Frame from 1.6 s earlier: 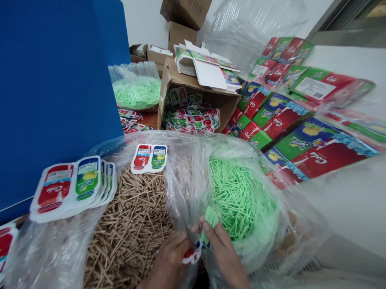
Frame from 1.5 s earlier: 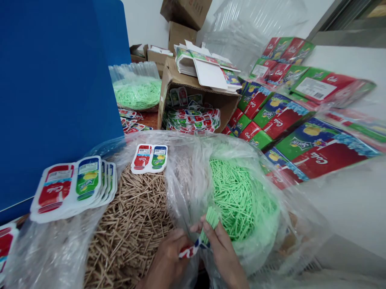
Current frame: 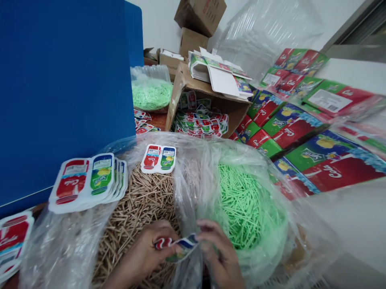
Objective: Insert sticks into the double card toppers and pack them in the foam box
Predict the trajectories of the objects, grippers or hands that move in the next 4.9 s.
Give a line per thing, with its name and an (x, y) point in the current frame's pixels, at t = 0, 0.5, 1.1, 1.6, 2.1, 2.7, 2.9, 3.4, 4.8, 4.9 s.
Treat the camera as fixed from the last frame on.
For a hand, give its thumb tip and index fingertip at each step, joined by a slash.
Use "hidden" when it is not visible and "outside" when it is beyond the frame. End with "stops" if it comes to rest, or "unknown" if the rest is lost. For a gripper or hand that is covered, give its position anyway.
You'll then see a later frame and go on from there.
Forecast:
red and green double card topper: (177, 245) (158, 233) (114, 240) (126, 234) (117, 236) (74, 182) (81, 182) (85, 182) (81, 181) (81, 181)
red and green double card topper: (159, 159) (159, 159) (159, 159) (159, 159) (159, 159) (159, 159) (159, 159) (158, 161) (153, 157) (150, 159)
left hand: (181, 244)/(178, 251) (151, 245)/(154, 217) (85, 252)/(100, 246) (84, 259)/(113, 228) (101, 246)/(110, 230) (56, 175)/(60, 180) (67, 171)/(70, 169) (85, 172)/(93, 159) (147, 147)/(144, 143) (145, 148)/(142, 145)
right hand: (202, 243)/(193, 239) (170, 234)/(167, 231) (127, 239)/(125, 238) (135, 237)/(136, 233) (125, 235)/(132, 216) (91, 177)/(93, 171) (98, 177)/(97, 165) (145, 177)/(145, 170) (173, 184)/(170, 180) (173, 185)/(170, 181)

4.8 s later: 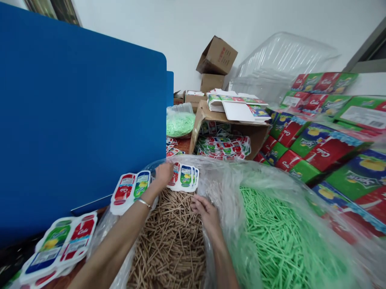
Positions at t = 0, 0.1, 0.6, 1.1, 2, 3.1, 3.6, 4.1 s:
red and green double card topper: (180, 176) (177, 178) (182, 180) (185, 175) (175, 172) (127, 241) (124, 244) (127, 244)
left hand: (176, 166)/(173, 163) (174, 167)/(172, 165) (171, 166)/(173, 175) (178, 165)/(175, 162) (175, 160)/(175, 156) (118, 234)/(119, 233) (116, 237)/(116, 235) (120, 237)/(120, 239)
right hand: (196, 199)/(194, 197) (196, 200)/(194, 198) (196, 200)/(193, 197) (197, 208)/(195, 205) (198, 212)/(196, 209) (171, 284)/(161, 271) (190, 273)/(181, 273) (182, 275)/(176, 267)

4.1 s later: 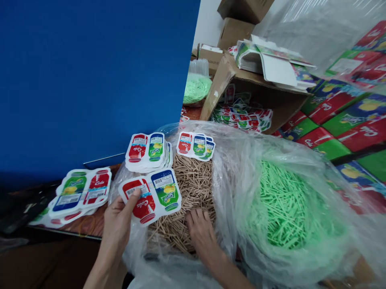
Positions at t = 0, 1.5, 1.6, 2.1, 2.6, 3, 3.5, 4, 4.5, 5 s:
red and green double card topper: (151, 197) (194, 236) (191, 258) (204, 260) (182, 239) (184, 213) (191, 212) (191, 217) (196, 223) (200, 220)
bunch of brown sticks: hidden (201, 200) (205, 207) (198, 207) (209, 208) (218, 206) (222, 208) (222, 207) (218, 195) (210, 199)
left hand: (141, 190)/(140, 191) (188, 212)/(192, 219) (196, 240)/(191, 250) (202, 242)/(199, 252) (182, 225)/(175, 229) (182, 198)/(177, 201) (190, 197)/(185, 201) (190, 202)/(188, 208) (198, 213)/(192, 219) (196, 212)/(200, 211)
right hand: (195, 222)/(188, 217) (199, 196)/(195, 200) (202, 195)/(199, 199) (198, 206)/(192, 201) (209, 209)/(198, 206) (217, 207)/(207, 201) (221, 211)/(213, 202) (220, 210)/(211, 205) (218, 192)/(208, 194) (205, 205)/(196, 197)

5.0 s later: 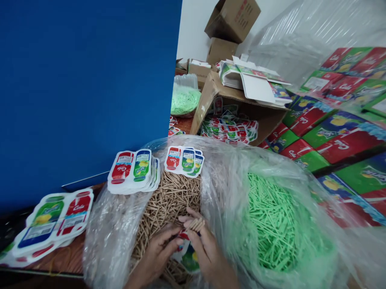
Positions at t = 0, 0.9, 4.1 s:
red and green double card topper: (185, 249) (189, 239) (279, 237)
left hand: (182, 238)/(187, 236) (176, 222)/(185, 225) (289, 233)/(293, 230)
right hand: (190, 232)/(181, 222) (204, 233)/(199, 222) (267, 232)/(266, 224)

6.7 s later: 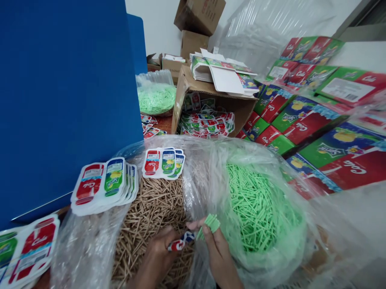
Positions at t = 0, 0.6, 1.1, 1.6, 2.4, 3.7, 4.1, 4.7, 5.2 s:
red and green double card topper: (182, 242) (182, 243) (176, 245) (173, 254) (186, 245) (171, 252) (155, 239) (85, 189) (97, 185)
bunch of green sticks: (208, 226) (204, 225) (247, 222) (259, 222) (208, 233) hidden hidden hidden hidden
left hand: (180, 239)/(181, 249) (184, 246)/(185, 251) (182, 232)/(177, 239) (181, 246)/(178, 253) (183, 246)/(184, 250) (180, 258)/(180, 255) (134, 244)/(147, 221) (56, 185)/(61, 187) (94, 174)/(97, 159)
right hand: (205, 225)/(195, 226) (199, 223)/(192, 225) (244, 215)/(239, 215) (255, 216)/(254, 220) (205, 230)/(196, 228) (189, 258)/(180, 256) (160, 239)/(157, 233) (97, 184)/(104, 189) (114, 194)/(118, 183)

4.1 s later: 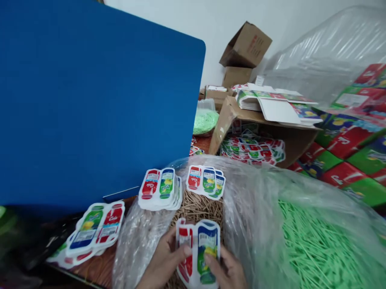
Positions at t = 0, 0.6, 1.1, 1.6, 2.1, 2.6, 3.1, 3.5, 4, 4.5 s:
red and green double card topper: (197, 252) (152, 186) (156, 186) stops
red and green double card topper: (201, 179) (201, 179) (201, 179) (204, 178) (202, 177) (204, 174) (205, 256) (176, 261) (170, 274) (166, 278)
left hand: (190, 245)/(195, 230) (145, 179)/(143, 180) (159, 176)/(161, 165) (198, 171)/(196, 167) (196, 166)/(192, 167) (197, 161)/(198, 165) (206, 243)/(200, 250) (177, 253)/(172, 260) (168, 263)/(166, 271) (165, 269)/(162, 276)
right hand: (206, 252)/(199, 247) (160, 185)/(164, 190) (169, 197)/(172, 188) (242, 278)/(233, 270) (244, 282)/(234, 276) (240, 283)/(232, 274) (227, 261)/(217, 254) outside/(221, 285) outside/(210, 288) outside/(215, 285)

